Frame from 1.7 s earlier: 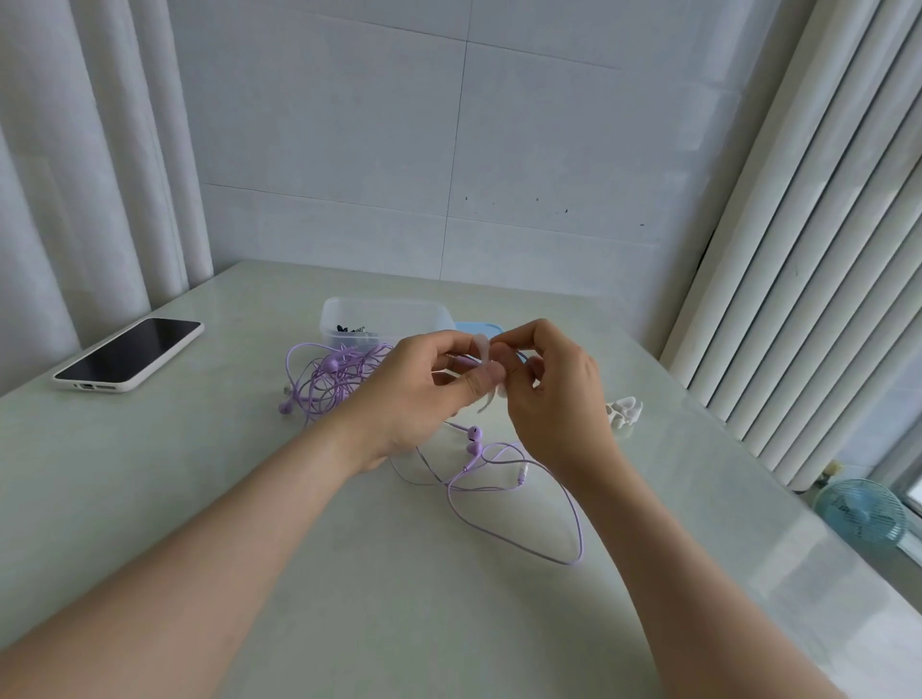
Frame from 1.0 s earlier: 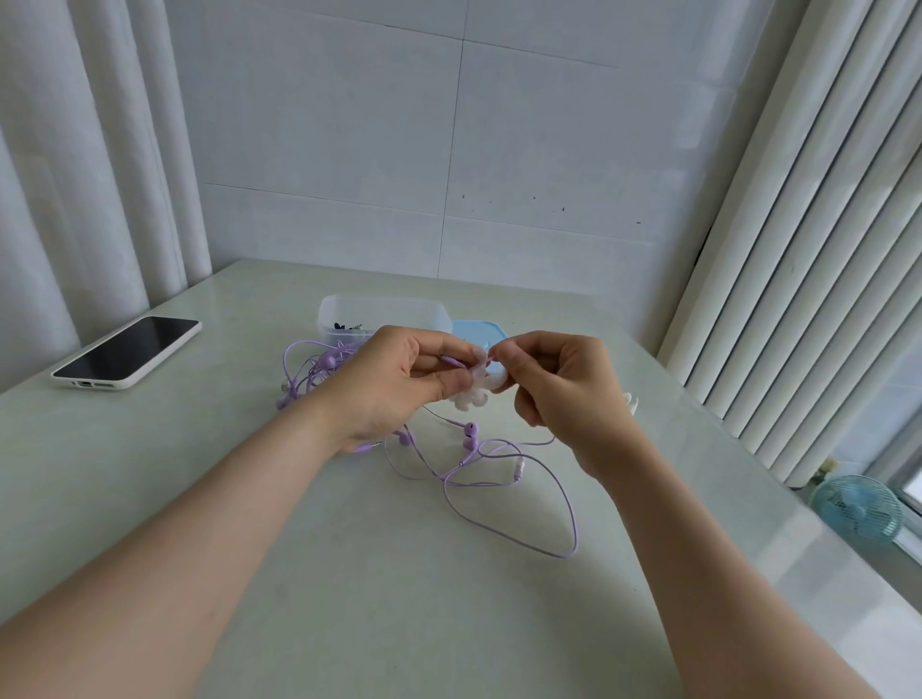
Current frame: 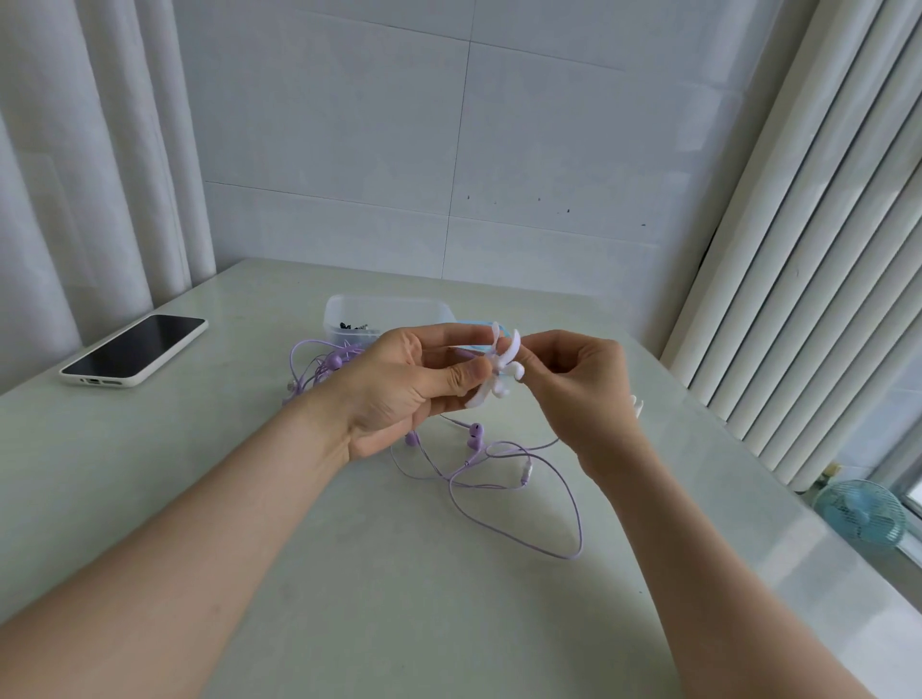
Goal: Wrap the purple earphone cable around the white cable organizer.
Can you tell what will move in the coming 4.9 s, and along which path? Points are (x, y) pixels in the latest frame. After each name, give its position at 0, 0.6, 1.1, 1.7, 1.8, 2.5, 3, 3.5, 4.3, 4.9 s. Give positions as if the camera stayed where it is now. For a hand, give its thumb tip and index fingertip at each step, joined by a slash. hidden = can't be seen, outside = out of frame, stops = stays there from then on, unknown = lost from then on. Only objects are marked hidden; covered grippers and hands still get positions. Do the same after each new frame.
white cable organizer: (497, 363) (458, 326) (502, 390) (470, 339) (471, 342) (471, 342) (502, 394) (459, 322) (508, 402) (489, 340)
purple earphones: (497, 464) (492, 470) (510, 461) (507, 476) (509, 478) (512, 471) (511, 445) (486, 445) (524, 463) (513, 462)
left hand: (481, 369)/(499, 340) (456, 330)/(440, 320) (491, 393)/(492, 371) (465, 339)/(455, 330) (464, 340)/(455, 334) (460, 342)/(467, 352) (484, 393)/(492, 381) (449, 319)/(457, 326) (499, 411)/(493, 389) (467, 350)/(477, 334)
right hand: (509, 340)/(508, 356) (468, 400)/(459, 410) (530, 334)/(522, 349) (472, 398)/(462, 414) (468, 402)/(463, 424) (504, 394)/(505, 420) (523, 344)/(527, 347) (468, 382)/(461, 416) (545, 323)/(528, 348) (519, 384)/(503, 408)

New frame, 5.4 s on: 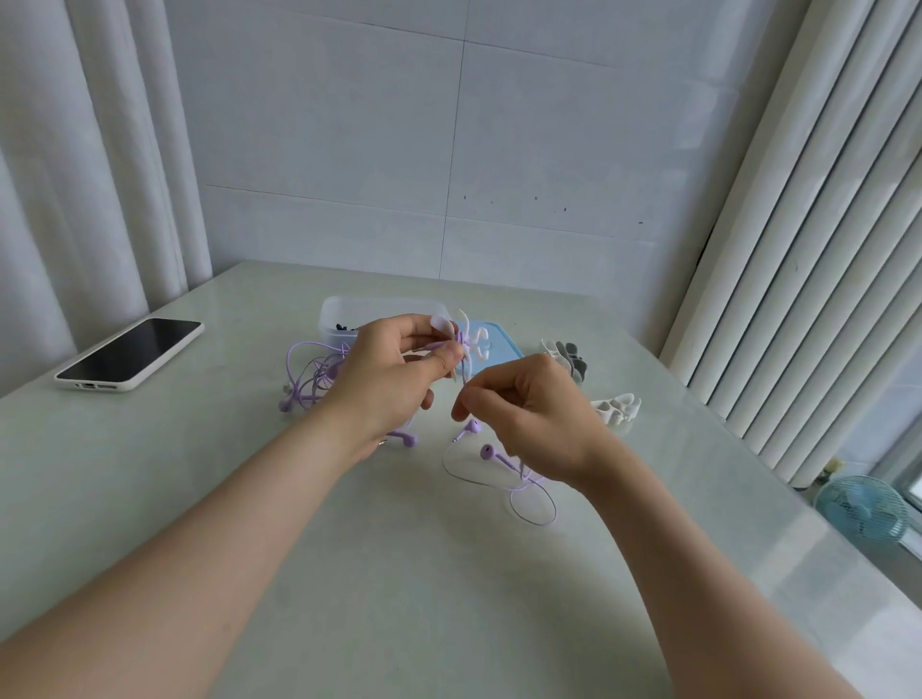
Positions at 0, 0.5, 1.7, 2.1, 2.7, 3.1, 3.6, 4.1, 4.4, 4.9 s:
white cable organizer: (464, 336) (493, 398) (362, 282) (396, 295) (443, 310) (463, 347) (516, 376) (467, 327) (470, 334) (494, 391)
purple earphones: (504, 461) (510, 447) (487, 391) (470, 398) (453, 398) (504, 427) (511, 420) (468, 362) (486, 402) (500, 403)
left hand: (454, 346)/(456, 336) (477, 398)/(489, 387) (360, 291)/(351, 282) (387, 305)/(385, 294) (434, 323)/(428, 313) (456, 361)/(458, 345) (489, 390)/(502, 367) (455, 331)/(454, 321) (467, 349)/(460, 331) (484, 394)/(491, 375)
right hand: (479, 397)/(463, 425) (521, 342)/(526, 371) (534, 367)/(514, 378) (613, 365)/(597, 379) (451, 396)/(454, 357) (496, 354)/(493, 376) (529, 326)/(541, 377) (473, 380)/(467, 400) (485, 376)/(481, 399) (527, 333)/(519, 357)

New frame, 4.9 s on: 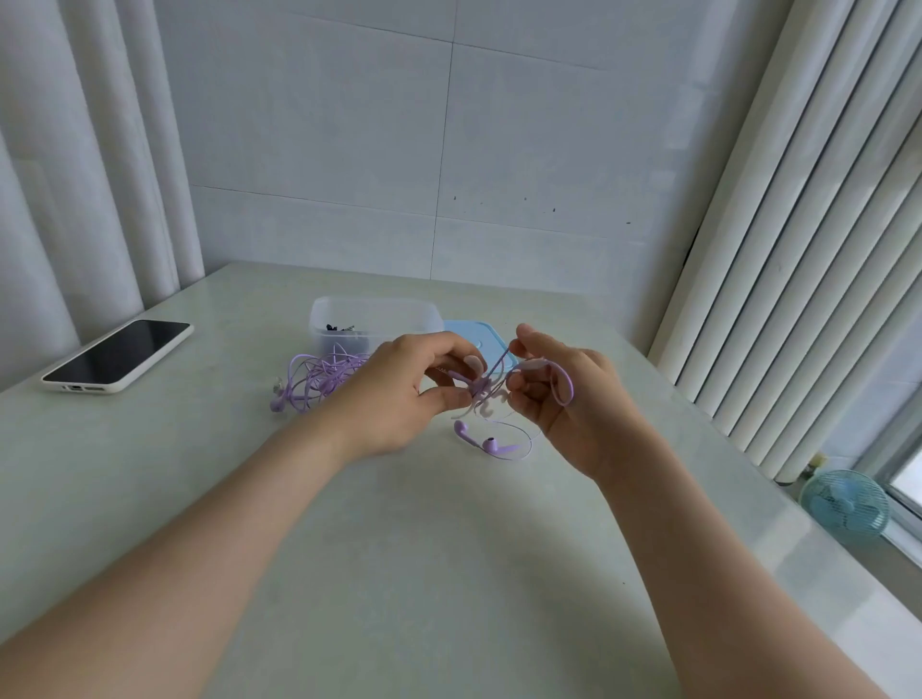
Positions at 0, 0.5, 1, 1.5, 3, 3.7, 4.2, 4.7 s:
white cable organizer: (483, 389) (472, 327) (476, 338) (482, 346) (493, 380) (447, 352) (478, 401) (494, 366)
purple earphones: (488, 401) (482, 373) (478, 378) (480, 381) (491, 398) (452, 368) (483, 413) (491, 380)
left hand: (473, 392)/(480, 374) (455, 348)/(459, 323) (454, 347)/(468, 329) (469, 360)/(467, 342) (482, 399)/(483, 374) (447, 368)/(438, 350) (469, 408)/(476, 390) (474, 379)/(483, 360)
right hand: (515, 332)/(507, 356) (485, 357)/(486, 386) (480, 353)/(483, 392) (511, 359)/(512, 346) (523, 348)/(513, 360) (477, 368)/(473, 386) (471, 368)/(485, 367) (503, 346)/(480, 362)

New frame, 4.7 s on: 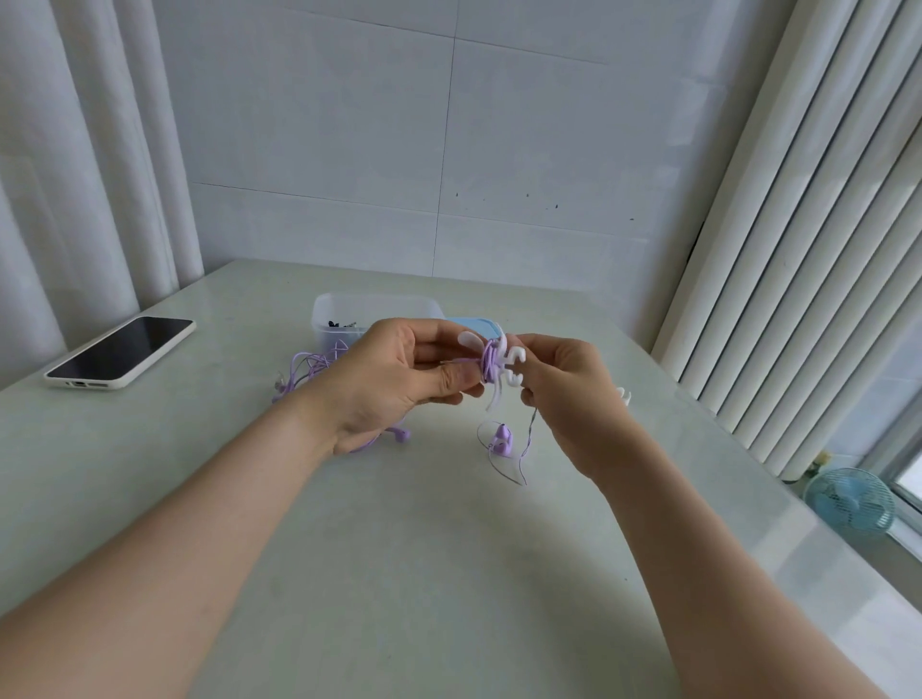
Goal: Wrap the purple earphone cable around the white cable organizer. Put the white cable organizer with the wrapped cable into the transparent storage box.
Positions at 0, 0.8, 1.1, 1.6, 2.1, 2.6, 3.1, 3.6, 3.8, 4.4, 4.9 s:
white cable organizer: (496, 362) (479, 397) (500, 370) (455, 342) (491, 367) (459, 346) (476, 394) (478, 384) (461, 369) hidden hidden
purple earphones: (493, 376) (485, 394) (490, 370) (455, 348) (483, 369) (458, 350) (479, 384) (479, 375) (462, 360) (381, 291) hidden
left hand: (476, 375)/(484, 355) (470, 396)/(473, 379) (483, 377)/(487, 356) (445, 353)/(441, 340) (475, 373)/(474, 356) (448, 352)/(446, 342) (464, 388)/(473, 371) (468, 361)/(459, 338) (334, 309)/(357, 291) (318, 325)/(336, 321) (321, 324)/(330, 320)
right hand: (505, 341)/(482, 357) (528, 326)/(515, 349) (522, 334)/(511, 365) (474, 373)/(462, 401) (518, 359)/(520, 393) (474, 380)/(468, 405) (478, 357)/(488, 359) (495, 345)/(470, 368) (476, 336)/(461, 354) (380, 282)/(390, 286) (385, 311)/(396, 310)

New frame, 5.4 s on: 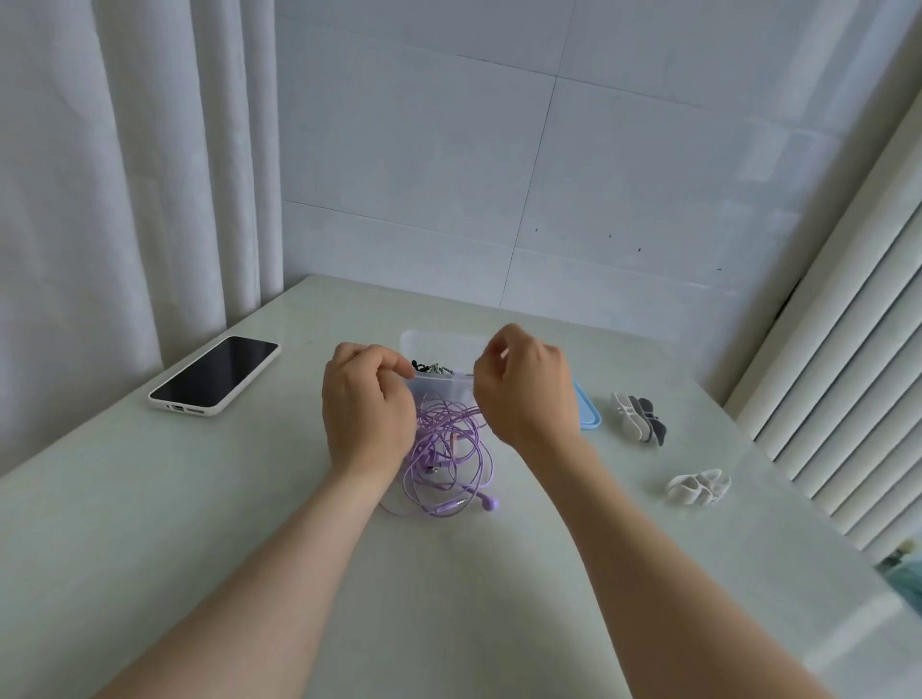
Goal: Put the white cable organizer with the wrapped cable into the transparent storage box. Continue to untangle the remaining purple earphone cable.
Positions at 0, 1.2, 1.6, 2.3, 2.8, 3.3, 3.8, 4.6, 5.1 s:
tangled bunch of purple earphones: (445, 457) (568, 464) (551, 443) (577, 510) (557, 493) (548, 499) (543, 498) (537, 492) (567, 523)
left hand: (374, 382)/(407, 373) (470, 376)/(487, 387) (438, 350)/(440, 369) (530, 413)/(539, 409) (516, 402)/(503, 414) (526, 391)/(509, 417) (513, 367)/(500, 407) (511, 359)/(494, 387) (576, 433)/(546, 434)
right hand: (491, 358)/(488, 363) (611, 428)/(602, 389) (608, 403)/(591, 414) (571, 416)/(567, 415) (589, 409)/(577, 405) (599, 436)/(575, 399) (581, 437)/(556, 418) (563, 451)/(552, 427) (574, 435)/(581, 401)

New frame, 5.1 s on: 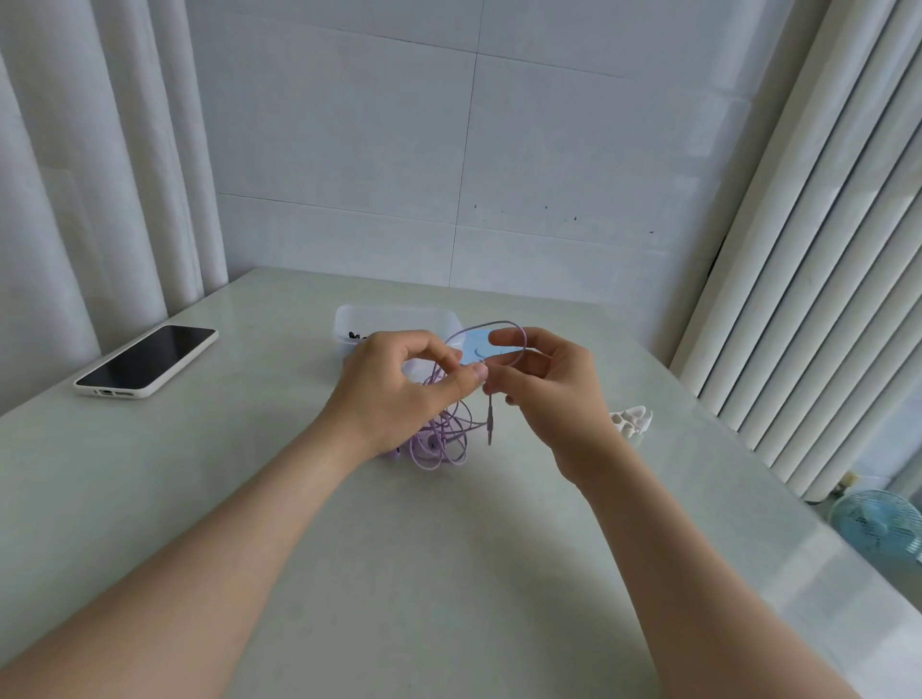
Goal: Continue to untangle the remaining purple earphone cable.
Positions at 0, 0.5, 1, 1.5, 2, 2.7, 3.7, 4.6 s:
left hand: (484, 370)/(461, 376) (409, 303)/(420, 323) (464, 326)/(468, 358) (410, 387)/(447, 400) (412, 390)/(383, 411) (412, 368)/(420, 390) (391, 382)/(410, 371) (441, 350)/(435, 374)
right hand: (489, 377)/(494, 345) (537, 383)/(529, 387) (483, 332)/(474, 354) (497, 395)/(501, 417) (434, 442)/(468, 476) (436, 458)/(436, 468) (474, 435)/(480, 449) (488, 372)/(488, 370)

